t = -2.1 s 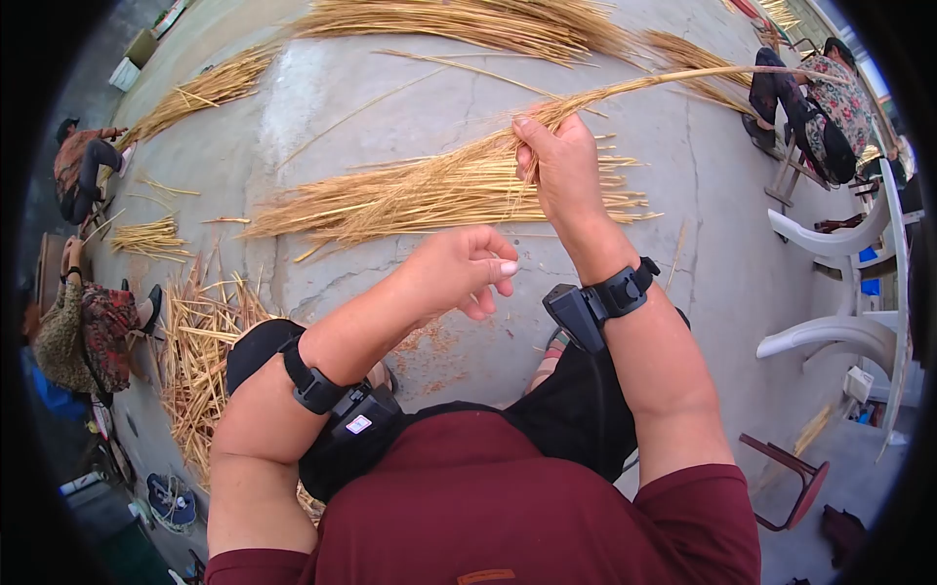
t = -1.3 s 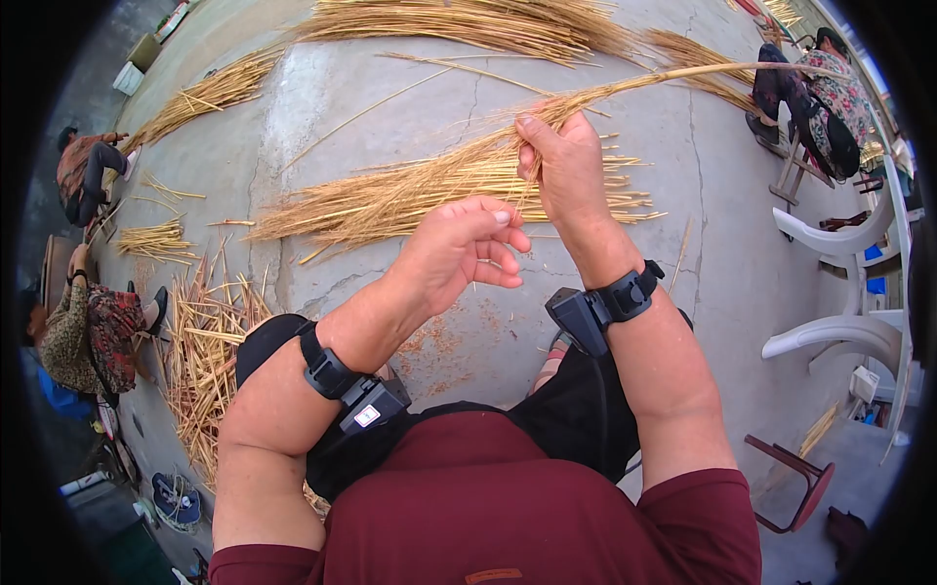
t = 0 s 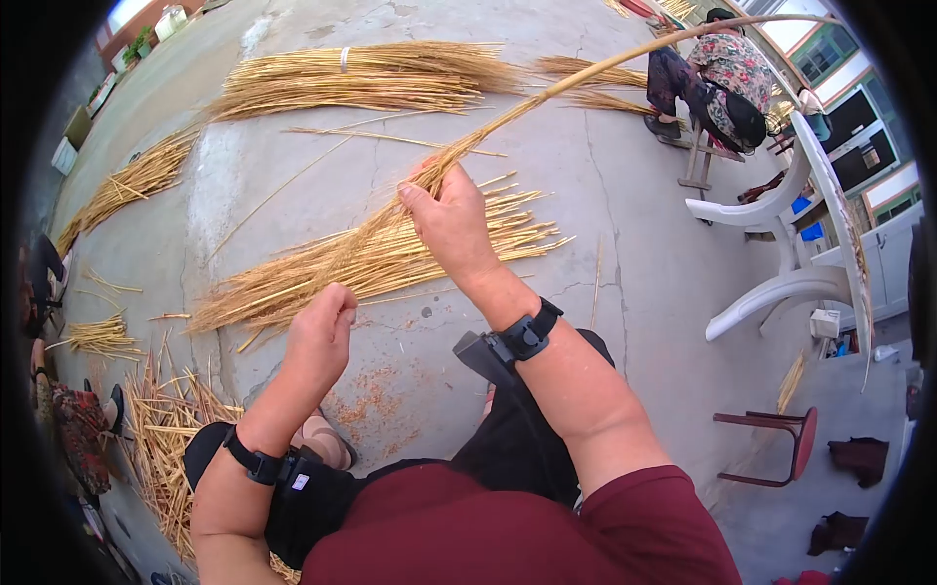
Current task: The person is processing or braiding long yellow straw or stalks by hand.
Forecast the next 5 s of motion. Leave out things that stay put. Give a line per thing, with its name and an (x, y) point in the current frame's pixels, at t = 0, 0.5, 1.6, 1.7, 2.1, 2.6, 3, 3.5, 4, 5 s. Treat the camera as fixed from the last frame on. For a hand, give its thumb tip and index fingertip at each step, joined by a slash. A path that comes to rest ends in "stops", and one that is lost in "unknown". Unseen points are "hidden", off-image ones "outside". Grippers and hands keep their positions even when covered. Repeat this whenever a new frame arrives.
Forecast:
long yellow stalk with bristly head: (451, 155) (410, 177) (599, 420) (571, 424) (512, 471) (476, 457) (481, 418) (480, 333) (462, 336) (462, 325)
left hand: (358, 312)/(354, 303) (371, 301)/(373, 286) (448, 473)/(451, 449) (438, 461)/(451, 436) (370, 433)/(389, 414) (395, 460)/(403, 425) (365, 411)/(388, 398) (372, 357)/(395, 350) (360, 347)/(382, 339) (386, 326)/(377, 319)
right hand: (405, 186)/(413, 180) (382, 223)/(397, 210) (562, 417)/(547, 404) (545, 426)/(527, 412) (523, 509)/(513, 488) (456, 455)/(455, 444) (459, 410)/(464, 406) (452, 323)/(453, 325) (410, 323)/(411, 326) (418, 315)/(420, 314)

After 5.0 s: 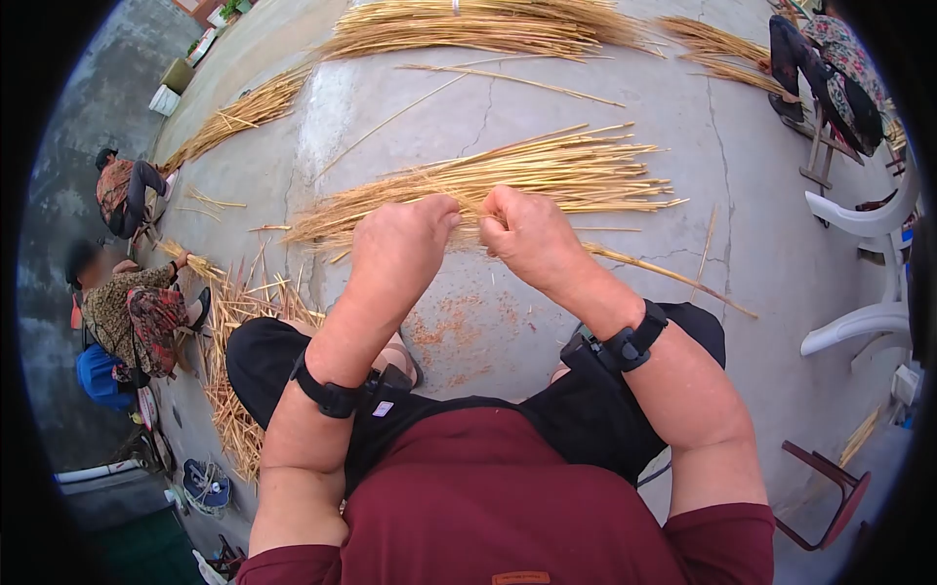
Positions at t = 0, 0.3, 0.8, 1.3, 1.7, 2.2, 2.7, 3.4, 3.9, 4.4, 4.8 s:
left hand: (452, 219)/(445, 212) (451, 219)/(454, 209) (459, 218)/(460, 222) (461, 223)/(459, 229) (460, 228)/(456, 232) (458, 221)/(452, 218) (379, 173)/(380, 178) (415, 206)/(425, 190) (300, 152)/(299, 145) (319, 203)/(355, 209) (356, 203)/(380, 210)

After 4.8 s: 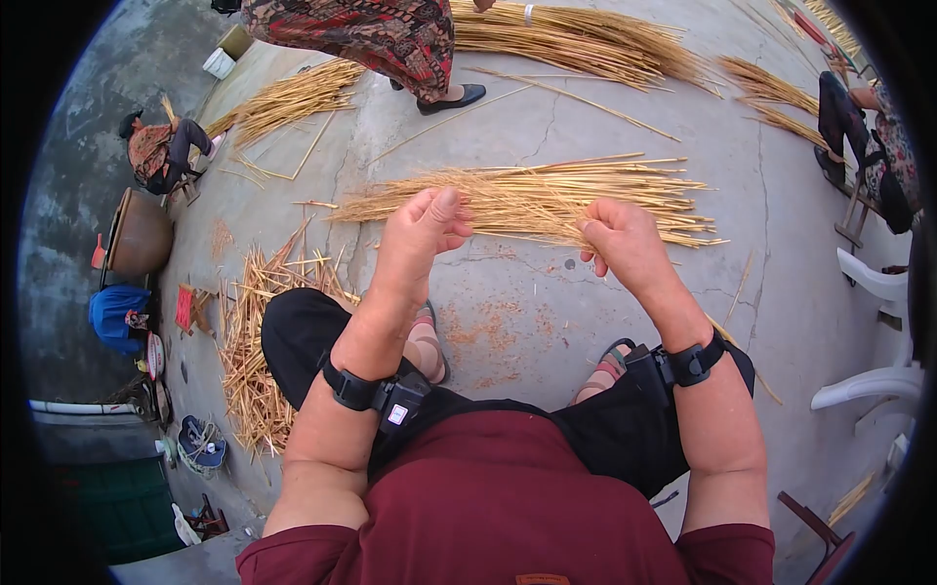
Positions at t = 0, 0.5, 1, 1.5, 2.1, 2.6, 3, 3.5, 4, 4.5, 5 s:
long yellow stalk with bristly head: (608, 243) (607, 242) (623, 254) (624, 244) (616, 240) (620, 238) (619, 237) (602, 258) (612, 248) (594, 266) (592, 278)
left hand: (449, 189)/(465, 200) (463, 212)/(467, 199) (455, 217)/(458, 214) (392, 188)/(395, 195) (425, 184)/(424, 178) (444, 199)/(444, 194) (445, 203)/(444, 199) (431, 187)/(428, 183) (457, 242)/(459, 215) (540, 241)/(547, 229) (543, 240)/(543, 239)
right hand: (584, 224)/(584, 237) (585, 224)/(584, 236) (590, 229)/(584, 238) (600, 224)/(599, 233) (595, 220)/(596, 218) (596, 219)/(597, 216) (594, 221)/(596, 219) (574, 238)/(571, 235) (589, 233)/(587, 238) (563, 234)/(562, 252) (565, 248)/(567, 252)

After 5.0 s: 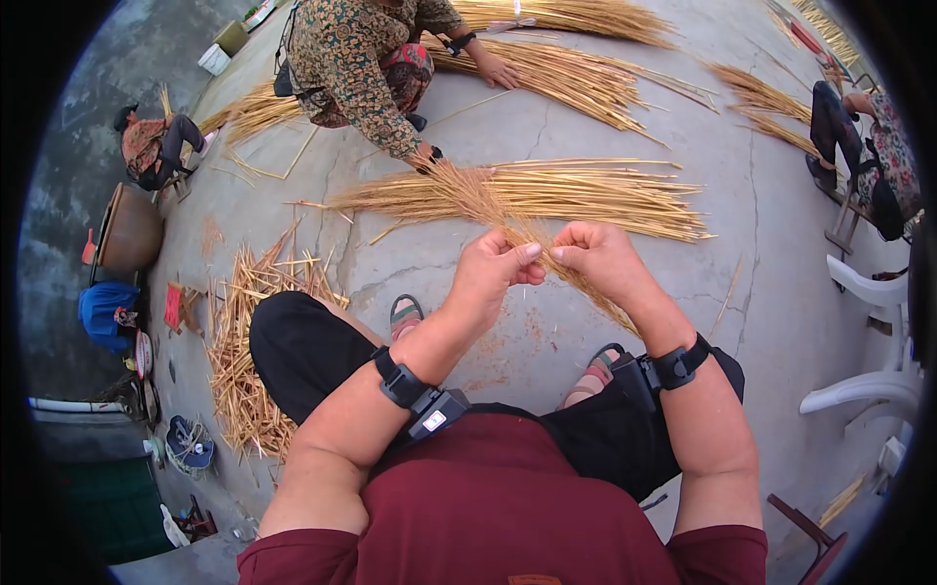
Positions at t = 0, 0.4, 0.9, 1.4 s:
left hand: (535, 245)/(535, 244) (508, 236)/(501, 238) (503, 209)/(512, 201) (508, 227)/(510, 223)

